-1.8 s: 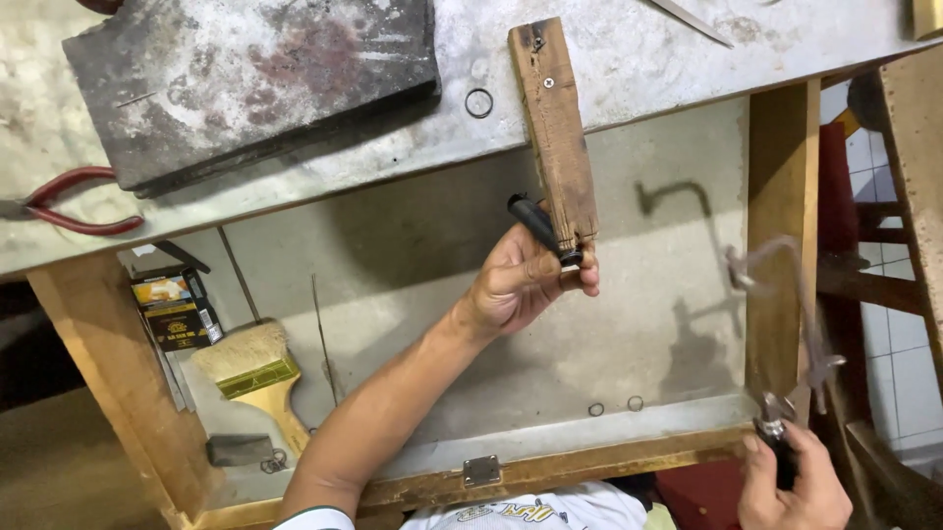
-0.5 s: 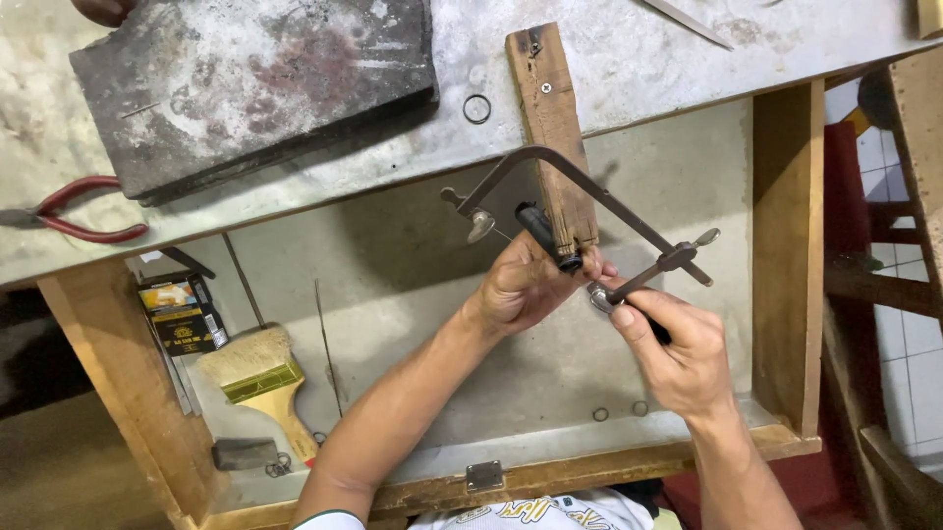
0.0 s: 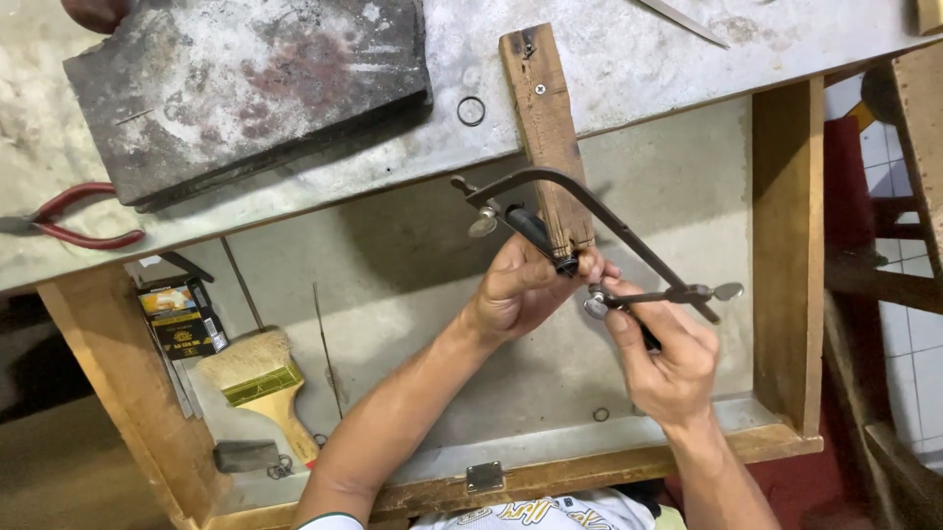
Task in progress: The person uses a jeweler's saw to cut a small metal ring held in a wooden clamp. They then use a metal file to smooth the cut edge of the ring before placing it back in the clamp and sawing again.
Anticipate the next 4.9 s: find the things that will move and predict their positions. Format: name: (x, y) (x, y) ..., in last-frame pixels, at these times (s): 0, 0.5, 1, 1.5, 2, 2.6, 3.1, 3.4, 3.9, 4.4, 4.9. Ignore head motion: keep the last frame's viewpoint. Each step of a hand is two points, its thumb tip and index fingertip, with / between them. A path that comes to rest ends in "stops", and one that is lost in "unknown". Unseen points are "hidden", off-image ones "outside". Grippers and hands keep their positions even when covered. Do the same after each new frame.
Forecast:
jeweler's saw with black handle: (616, 230) (639, 218) (642, 238) (654, 224) (629, 218) (638, 226) (625, 224) (612, 223) (611, 224) (641, 237) (622, 285)
right hand: (614, 307)/(608, 287) (605, 315)/(589, 301) (598, 318)/(590, 298) (591, 327)/(574, 326) (591, 334)/(567, 358) (586, 340)/(562, 357) (586, 341)/(558, 347) (587, 341)/(562, 355) (584, 341)/(563, 360) (580, 348)/(559, 358) (563, 368)/(591, 328)

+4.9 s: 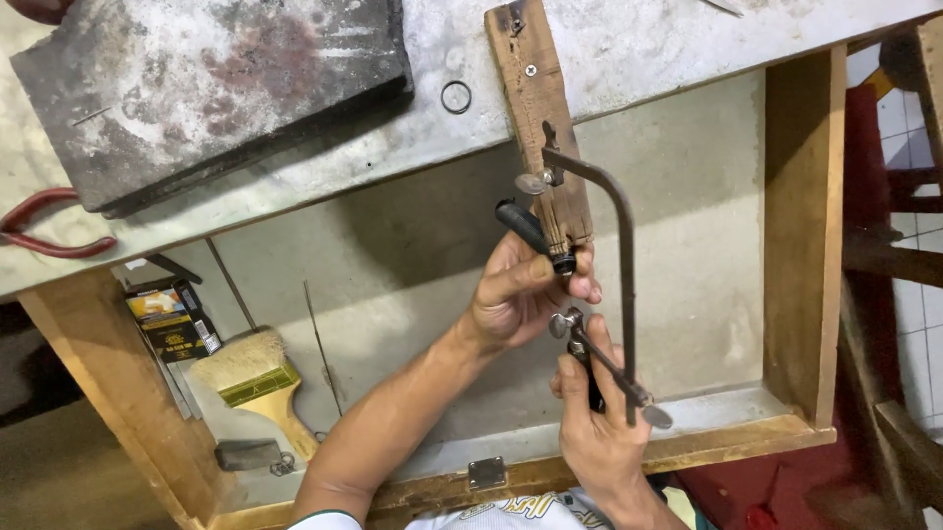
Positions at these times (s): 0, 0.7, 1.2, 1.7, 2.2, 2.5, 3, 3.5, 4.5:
jeweler's saw with black handle: (626, 280) (589, 293) (581, 293) (577, 292) (580, 295) (580, 304) (580, 313) (584, 308) (576, 289)
right hand: (565, 368)/(594, 326) (571, 372)/(590, 326) (567, 371)/(595, 326) (570, 371)/(593, 327) (571, 373)/(595, 330) (571, 375)/(596, 335) (573, 387)/(596, 348) (574, 380)/(596, 338) (572, 369)/(592, 325)

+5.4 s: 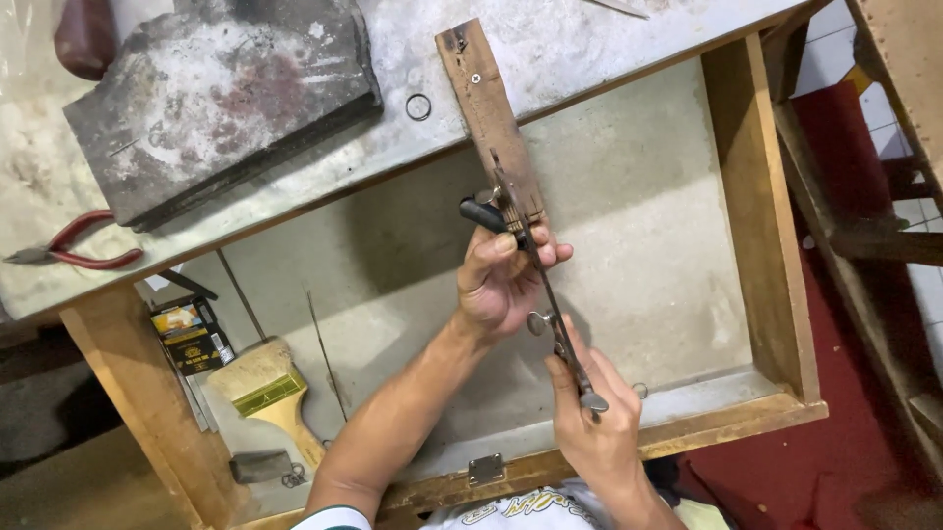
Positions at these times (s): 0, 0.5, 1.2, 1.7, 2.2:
jeweler's saw with black handle: (548, 291) (533, 266) (545, 282) (532, 254) (539, 266)
right hand: (550, 357)/(564, 315) (542, 333)/(555, 291) (550, 348)/(561, 304) (538, 333)/(551, 284) (542, 340)/(557, 292)

